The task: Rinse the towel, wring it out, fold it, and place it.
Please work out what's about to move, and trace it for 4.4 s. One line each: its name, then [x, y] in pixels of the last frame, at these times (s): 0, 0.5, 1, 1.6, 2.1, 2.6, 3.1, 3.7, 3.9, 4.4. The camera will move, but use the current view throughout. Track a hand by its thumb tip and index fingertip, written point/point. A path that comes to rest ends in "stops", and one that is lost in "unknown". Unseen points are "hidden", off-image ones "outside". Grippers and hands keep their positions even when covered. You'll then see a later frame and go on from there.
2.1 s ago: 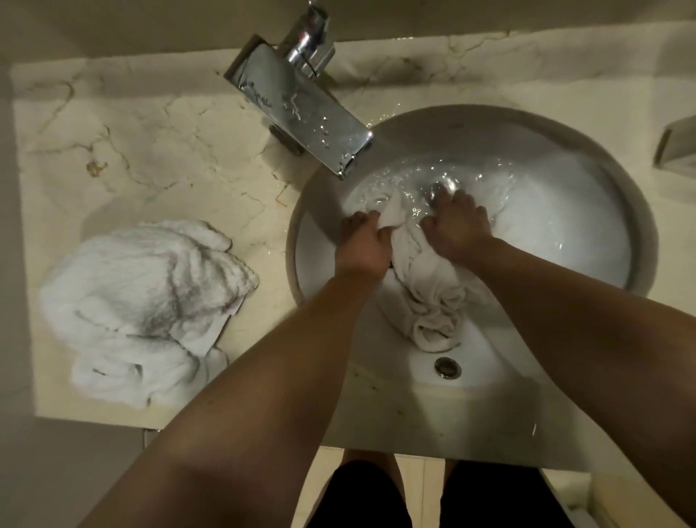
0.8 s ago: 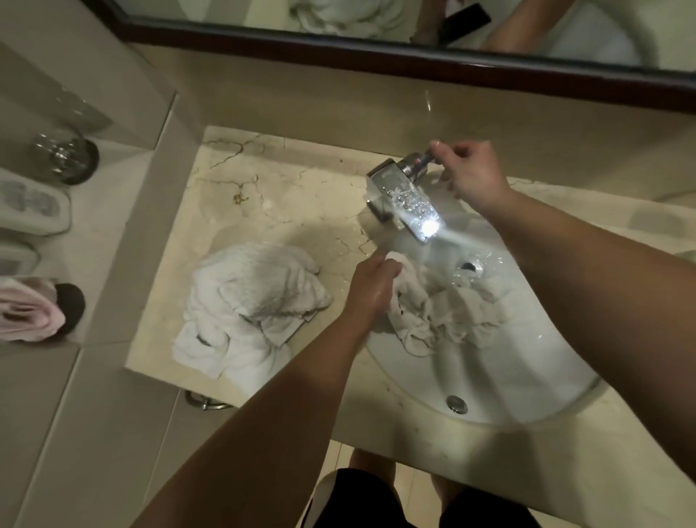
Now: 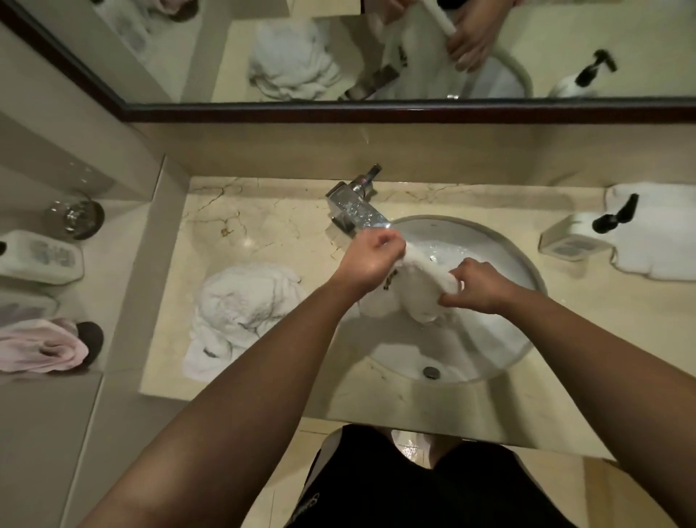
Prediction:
small white towel with black logo: [413, 283] [433, 288] [456, 282] [437, 307] [429, 302] [421, 308] [420, 307] [429, 290] [429, 286] [432, 285]
left hand: [399, 245]/[400, 260] [383, 246]/[384, 262] [371, 224]/[375, 236] [382, 286]/[381, 295] [385, 292]/[384, 283] [408, 296]/[402, 282] [410, 298]/[403, 277] [426, 282]/[416, 263] [426, 264]/[410, 263] [421, 255]/[413, 265]
right hand: [439, 301]/[457, 300] [496, 275]/[508, 279] [535, 250]/[539, 260] [483, 289]/[483, 294] [474, 300]/[477, 299] [436, 276]/[439, 271] [431, 280]/[436, 272] [431, 280]/[444, 258] [430, 271]/[441, 262] [433, 260]/[442, 264]

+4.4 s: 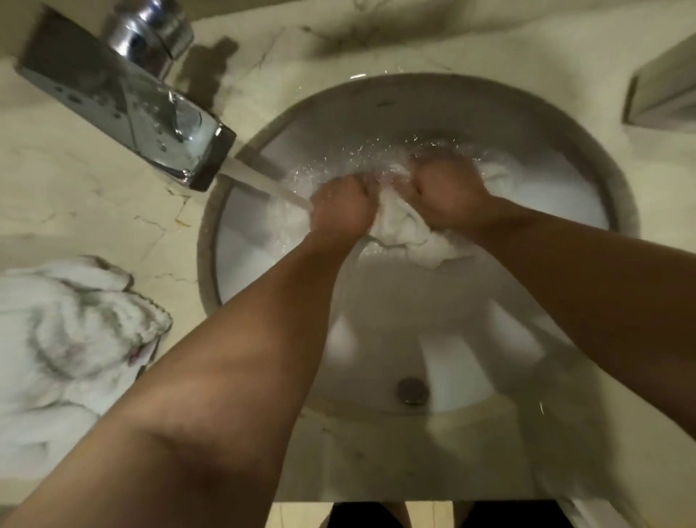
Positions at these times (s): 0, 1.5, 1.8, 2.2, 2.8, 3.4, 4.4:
small white towel with black logo: [400, 220] [392, 199] [393, 197] [383, 223] [377, 207] [388, 204] [384, 199]
left hand: [371, 169]/[363, 187] [355, 189]/[347, 188] [363, 163]/[358, 174] [330, 196]/[338, 209] [351, 199]/[350, 175] [365, 158]/[351, 160] [378, 184]/[370, 145]
right hand: [394, 175]/[413, 175] [417, 168]/[418, 175] [418, 176]/[469, 166] [442, 157]/[472, 202] [389, 208]/[398, 171] [389, 165]/[415, 155] [382, 195]/[395, 141]

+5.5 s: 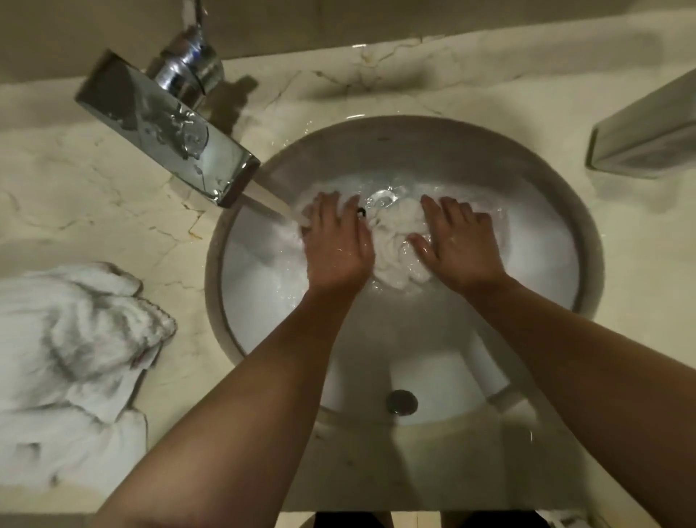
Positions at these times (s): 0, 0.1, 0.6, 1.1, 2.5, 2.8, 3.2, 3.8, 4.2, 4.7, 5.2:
small white towel with black logo: [394, 240] [397, 232] [396, 217] [411, 283] [455, 454] [631, 480] [673, 457] [574, 375] [494, 346] [399, 302] [382, 257]
left hand: [362, 216]/[351, 201] [403, 234]/[380, 194] [378, 188]/[361, 190] [376, 249]/[364, 217] unknown
right hand: [413, 233]/[431, 198] [413, 225]/[436, 199] [410, 196]/[426, 188] [407, 255]/[429, 283] [617, 278]/outside unknown

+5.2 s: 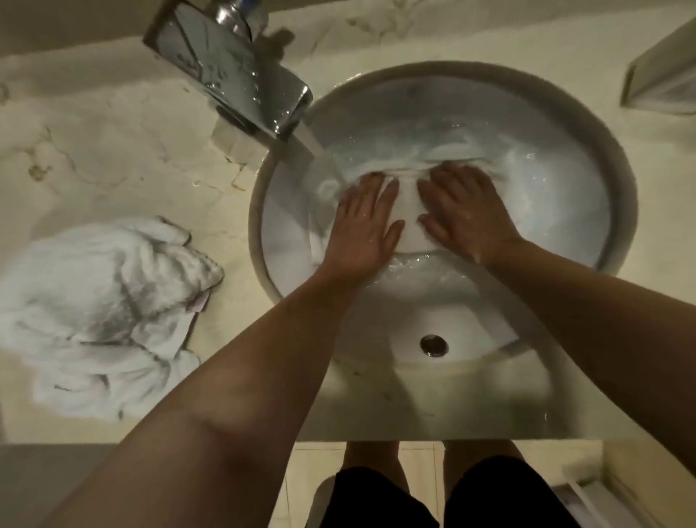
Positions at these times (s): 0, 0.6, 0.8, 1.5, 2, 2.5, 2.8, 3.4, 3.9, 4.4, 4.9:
small white towel with black logo: [408, 212] [408, 196] [406, 195] [388, 201] [390, 198] [392, 195] [403, 203] [419, 180] [423, 187] [414, 186] [406, 195]
left hand: [398, 220]/[390, 185] [397, 163]/[377, 147] [387, 158]/[372, 154] [374, 182]/[362, 154] unknown
right hand: [424, 216]/[429, 185] [407, 161]/[423, 148] [435, 167]/[431, 166] [392, 195]/[387, 160] unknown

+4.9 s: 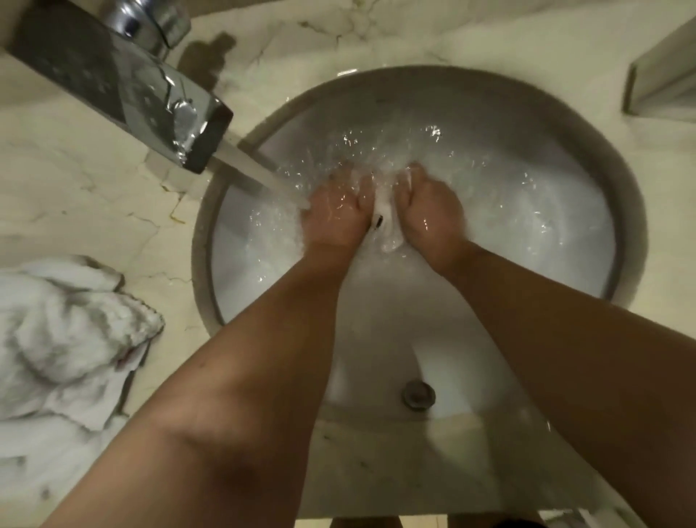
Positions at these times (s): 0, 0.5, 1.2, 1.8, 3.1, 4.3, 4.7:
small white towel with black logo: [385, 216] [317, 233] [259, 255] [375, 255] [409, 235] [393, 224] [391, 223]
chrome faucet lever: [154, 15] [154, 15] outside outside stops
left hand: [366, 174]/[346, 170] [288, 194]/[305, 212] [217, 186]/[247, 176] [343, 206]/[351, 209] [409, 230]/[380, 184] [354, 204]/[340, 194] [383, 208]/[359, 176]
right hand: [402, 171]/[407, 163] [330, 146]/[324, 155] outside [409, 234]/[420, 234] [413, 221]/[407, 180] [382, 258]/[401, 202] [383, 205]/[403, 154]

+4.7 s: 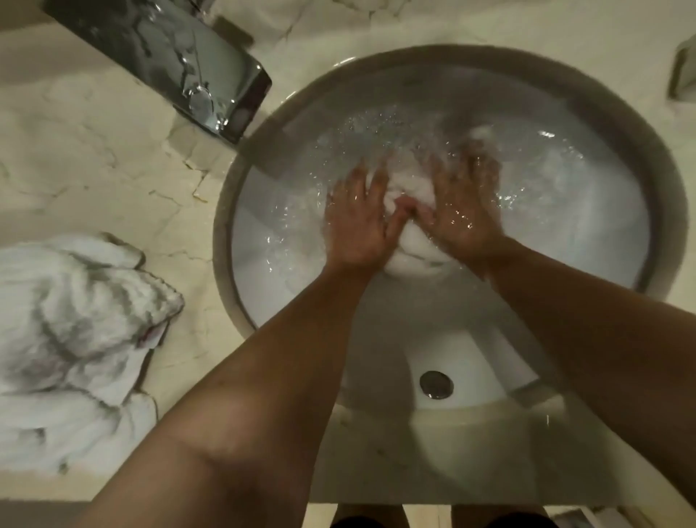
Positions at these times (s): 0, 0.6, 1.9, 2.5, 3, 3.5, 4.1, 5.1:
small white towel with black logo: [411, 212] [419, 193] [414, 187] [404, 201] [411, 178] [416, 186] [559, 155] hidden
left hand: [405, 196]/[380, 164] [393, 132]/[383, 156] [378, 156]/[373, 153] [377, 176]/[372, 187] [395, 144]/[381, 146] [398, 141]/[401, 164] [459, 71]/[482, 136] unknown
right hand: [404, 193]/[426, 143] [420, 135]/[444, 155] [414, 138]/[425, 149] [397, 227]/[415, 164] [420, 137]/[425, 153] [427, 147]/[433, 171] [637, 12]/[604, 96] unknown

